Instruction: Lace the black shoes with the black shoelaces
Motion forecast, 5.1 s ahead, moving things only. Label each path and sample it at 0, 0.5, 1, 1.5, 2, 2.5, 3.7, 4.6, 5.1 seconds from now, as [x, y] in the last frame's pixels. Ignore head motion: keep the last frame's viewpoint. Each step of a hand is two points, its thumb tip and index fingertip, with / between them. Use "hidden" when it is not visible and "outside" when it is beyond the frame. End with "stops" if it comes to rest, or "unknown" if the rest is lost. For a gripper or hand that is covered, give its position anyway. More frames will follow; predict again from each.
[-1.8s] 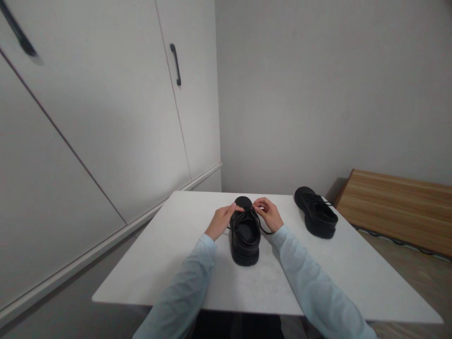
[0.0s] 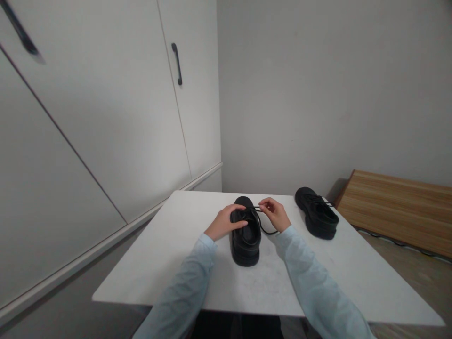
left hand: [246, 222]/[246, 209] [245, 223]/[246, 209] [242, 220]/[245, 210] [242, 219]/[245, 210] [243, 219]/[245, 212] [242, 219]/[245, 212] [243, 219]/[246, 212] [240, 215]/[242, 205] [234, 211]/[235, 210]
right hand: [259, 206]/[259, 206] [258, 210]/[258, 211] [263, 207]/[263, 205] [268, 203]/[272, 203] [271, 200]/[274, 199] [273, 199]/[276, 198] [262, 212]/[262, 214] [265, 215]/[261, 204] [254, 222]/[252, 204]

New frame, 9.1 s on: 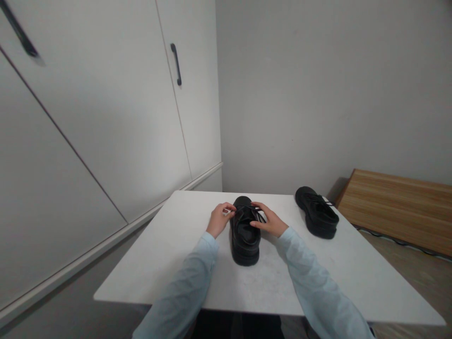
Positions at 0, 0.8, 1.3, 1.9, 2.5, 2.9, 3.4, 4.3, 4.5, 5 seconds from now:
black shoelace: [256, 212] [254, 210] [252, 209] [252, 210] [252, 210] [252, 210] [253, 210] [249, 209] [247, 209] [245, 208]
left hand: [234, 213]/[235, 211] [235, 211]/[235, 210] [233, 206]/[233, 207] [233, 205]/[232, 206] [233, 204]/[232, 205] [235, 206]/[234, 207] [236, 210]/[237, 210] [229, 208]/[232, 209] [228, 206]/[230, 208] [230, 201]/[230, 205]

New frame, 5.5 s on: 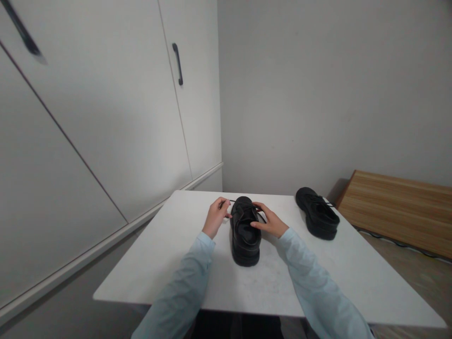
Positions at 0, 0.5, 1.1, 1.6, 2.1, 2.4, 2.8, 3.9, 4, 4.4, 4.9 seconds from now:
black shoelace: [244, 208] [244, 209] [243, 208] [240, 207] [236, 205] [235, 205] [240, 206] [259, 209] [261, 208] [264, 208] [265, 213]
left hand: [230, 201]/[230, 205] [235, 212]/[233, 211] [232, 205]/[232, 206] [229, 202]/[229, 205] [225, 199]/[225, 201] [224, 198]/[224, 198] [235, 205]/[235, 204] [241, 211]/[240, 208] [239, 208]/[238, 208] stops
right hand: [251, 224]/[251, 203] [251, 224]/[251, 204] [251, 224]/[251, 204] [251, 224]/[251, 203] [251, 224]/[251, 204] [251, 224]/[251, 203] [251, 223]/[252, 200] [261, 207]/[258, 203] [265, 204]/[262, 200] [273, 200]/[270, 195] [270, 211]/[269, 211]

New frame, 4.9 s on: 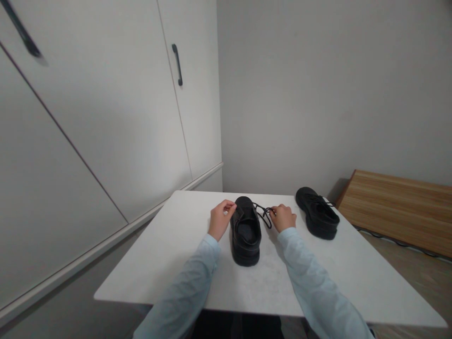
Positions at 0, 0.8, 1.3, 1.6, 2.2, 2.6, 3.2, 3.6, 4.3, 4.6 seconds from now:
black shoelace: [265, 213] [262, 214] [260, 212] [259, 212] [257, 211] [257, 211] [258, 212] [255, 210] [247, 209] [241, 207]
right hand: [270, 211]/[269, 211] [266, 208]/[260, 201] [252, 217]/[253, 202] [252, 218]/[253, 201] [251, 218]/[254, 201] [251, 219]/[254, 201] [251, 218]/[253, 203] stops

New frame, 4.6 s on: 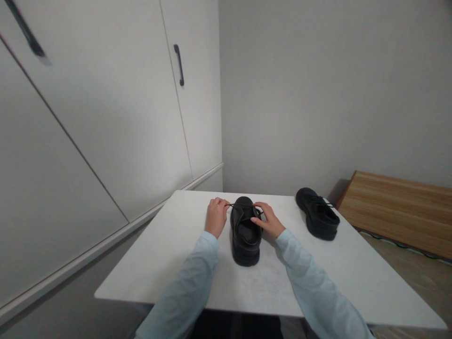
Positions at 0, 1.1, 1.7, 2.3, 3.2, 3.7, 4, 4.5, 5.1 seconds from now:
black shoelace: [242, 207] [228, 200] [222, 205] [228, 206] [229, 207] [227, 202] [224, 199] [215, 196] [206, 197]
left hand: [228, 206]/[231, 206] [215, 195]/[216, 197] [212, 194]/[212, 196] [229, 203]/[231, 203] [232, 209]/[233, 208] [225, 204]/[226, 205] [220, 200]/[221, 200] [210, 194]/[212, 195] [202, 193]/[203, 193]

